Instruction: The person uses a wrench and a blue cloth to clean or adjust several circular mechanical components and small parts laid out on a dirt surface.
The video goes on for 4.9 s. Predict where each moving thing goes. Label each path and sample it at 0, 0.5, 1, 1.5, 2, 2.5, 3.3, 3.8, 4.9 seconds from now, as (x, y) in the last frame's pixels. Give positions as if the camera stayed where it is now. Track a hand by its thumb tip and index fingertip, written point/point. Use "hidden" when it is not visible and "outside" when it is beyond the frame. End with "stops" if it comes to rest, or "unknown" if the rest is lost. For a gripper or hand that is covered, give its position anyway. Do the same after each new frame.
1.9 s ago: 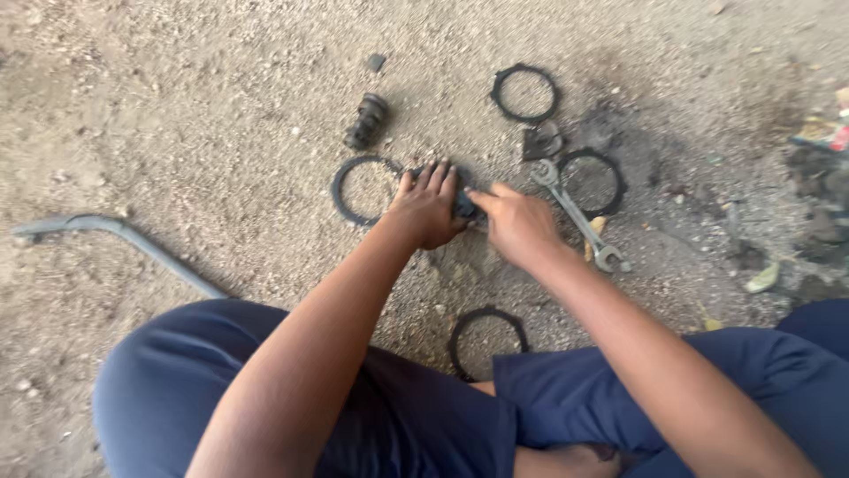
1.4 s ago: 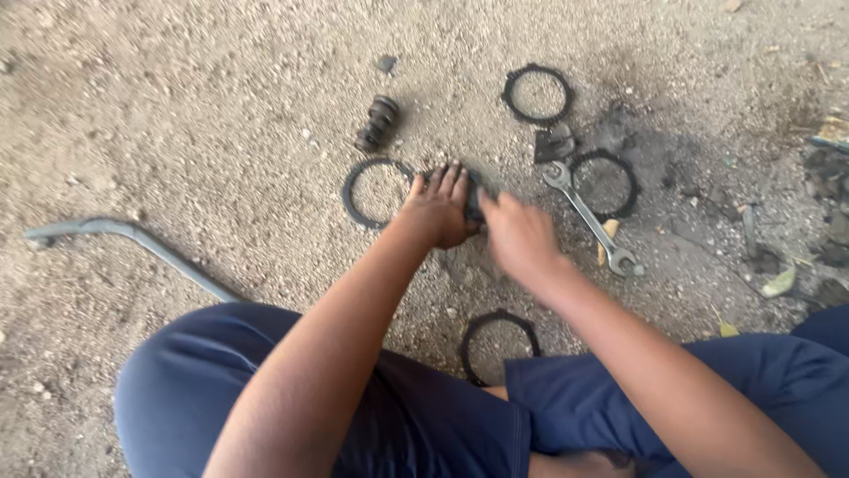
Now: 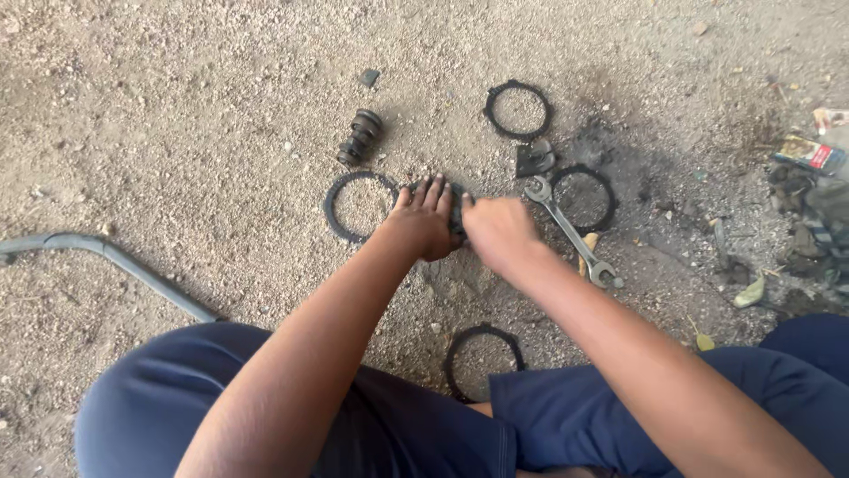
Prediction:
small folded blue abrasive cloth: (460, 212) (460, 216) (461, 220) (460, 212) (460, 219) (455, 208) (496, 196) (475, 210) (463, 203)
right hand: (481, 220)/(474, 194) (483, 238)/(470, 210) (489, 236)/(474, 206) (485, 230)/(472, 198) (488, 234)/(469, 197) (483, 226)/(471, 202) (489, 201)/(491, 184) (474, 214)/(478, 203) (474, 194)/(465, 188)

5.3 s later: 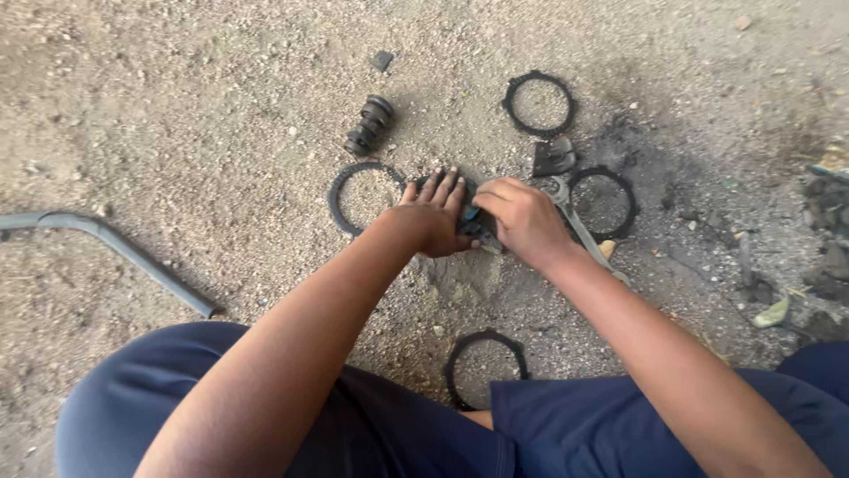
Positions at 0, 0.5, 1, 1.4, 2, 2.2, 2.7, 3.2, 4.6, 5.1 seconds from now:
small folded blue abrasive cloth: (476, 216) (476, 221) (465, 227) (476, 219) (475, 227) (475, 220) (467, 223) (469, 217) (507, 185) (472, 221)
right hand: (495, 207)/(478, 204) (499, 207)/(477, 203) (492, 221)/(470, 218) (501, 211)/(477, 206) (496, 214)/(474, 210) (498, 216)/(477, 215) (489, 219)/(472, 214) (490, 223)/(469, 214) (532, 170)/(512, 171) (491, 230)/(473, 221)

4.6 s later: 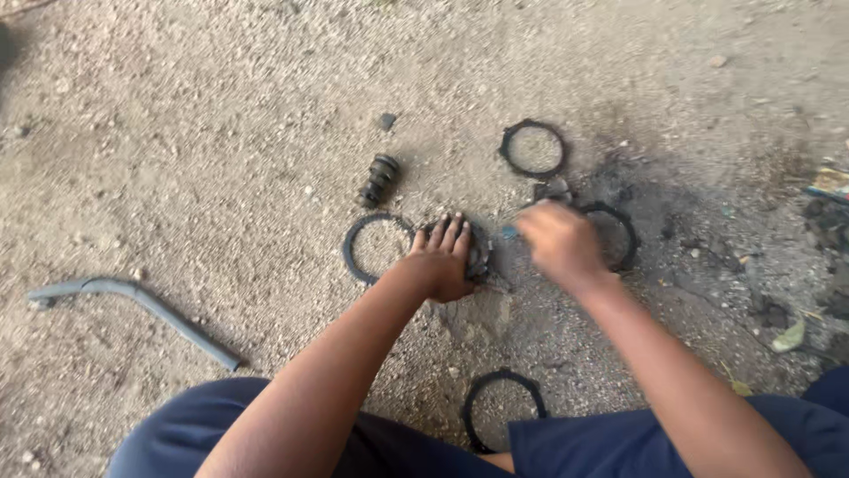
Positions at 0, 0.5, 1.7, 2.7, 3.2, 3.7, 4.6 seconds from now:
small folded blue abrasive cloth: (512, 230) (481, 265) (487, 243) (556, 174) (513, 258) (500, 245) (508, 245)
right hand: (535, 215)/(517, 216) (499, 273)/(481, 265) (503, 253)/(484, 248) (551, 178)/(549, 165) (510, 267)/(507, 245) (493, 255)/(497, 246) (492, 254)/(503, 251)

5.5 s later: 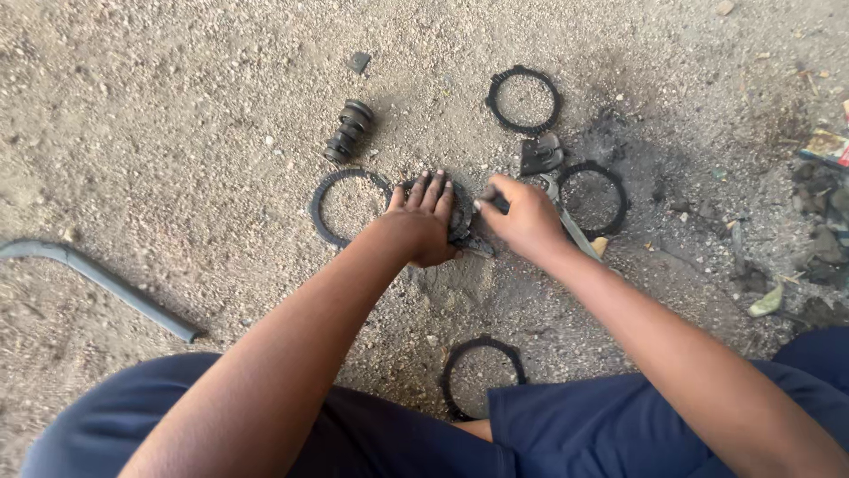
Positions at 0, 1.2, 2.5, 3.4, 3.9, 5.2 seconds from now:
small folded blue abrasive cloth: (494, 202) (484, 210) (471, 225) (490, 198) (471, 216) (480, 213)
right hand: (475, 209)/(487, 208) (471, 215)/(486, 210) (490, 230)/(473, 220) (494, 201)/(493, 192) (484, 221)/(470, 209) (474, 220)/(469, 210)

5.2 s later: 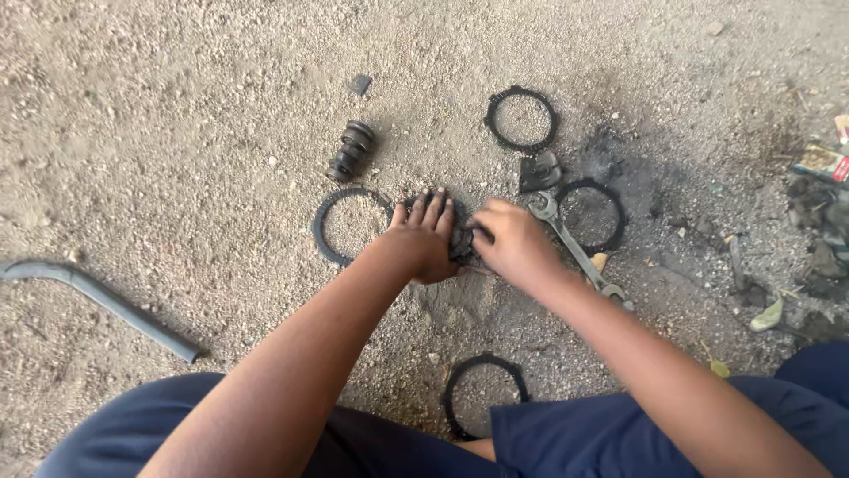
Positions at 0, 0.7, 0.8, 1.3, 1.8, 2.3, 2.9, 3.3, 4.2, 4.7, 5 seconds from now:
small folded blue abrasive cloth: (480, 231) (472, 241) (478, 230) (467, 244) (463, 244) (456, 255) (464, 248) (477, 232) (514, 178) (539, 228) (559, 240)
dark clutch plate ring: (432, 230) (432, 227) (432, 227) (432, 226) (433, 225) (428, 227) (433, 224) (434, 225) (435, 226) (418, 243) (420, 248)
left hand: (467, 269)/(449, 200) (464, 265)/(450, 198) (465, 265)/(449, 199) (466, 267)/(449, 198) (462, 259)/(450, 195) (463, 264)/(446, 196) (468, 266)/(449, 196) (470, 268)/(450, 199) (465, 272)/(452, 197) (443, 293)/(442, 217) (443, 293)/(431, 226)
right hand: (474, 238)/(469, 228) (478, 247)/(474, 240) (478, 237)/(474, 229) (480, 242)/(469, 234) (476, 241)/(466, 234) (466, 258)/(454, 248) (480, 248)/(466, 236) (490, 231)/(474, 225) (508, 185)/(505, 174) (558, 218)/(556, 204) (584, 230)/(585, 219)

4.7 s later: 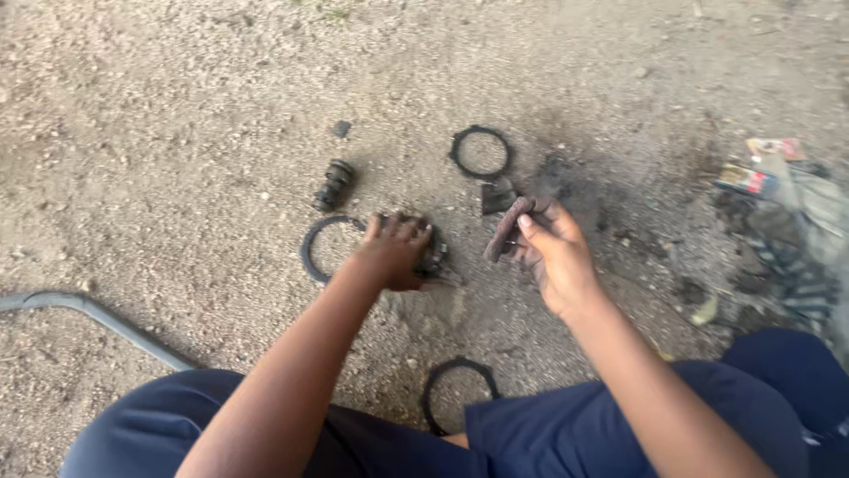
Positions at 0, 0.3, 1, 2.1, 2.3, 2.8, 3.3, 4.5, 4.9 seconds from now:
small folded blue abrasive cloth: (508, 228) (522, 236) (505, 241) (488, 242) (462, 245) (473, 231) (524, 202) (478, 238) (468, 243)
dark clutch plate ring: (409, 247) (408, 247) (412, 252) (428, 237) (427, 231) (428, 243) (423, 240) (414, 239) (412, 236)
left hand: (430, 291)/(431, 226) (427, 284)/(419, 230) (420, 208)/(428, 222) (445, 256)/(446, 218) (447, 268)/(448, 225) (447, 275)/(436, 196) (424, 289)/(441, 204) (430, 283)/(426, 206) (428, 282)/(428, 203)
right hand: (524, 220)/(522, 208) (542, 228)/(542, 218) (516, 233)/(515, 225) (484, 242)/(480, 232) (467, 245)/(459, 239) (484, 232)/(472, 224) (521, 202)/(520, 192) (477, 241)/(477, 221) (468, 244)/(467, 238)

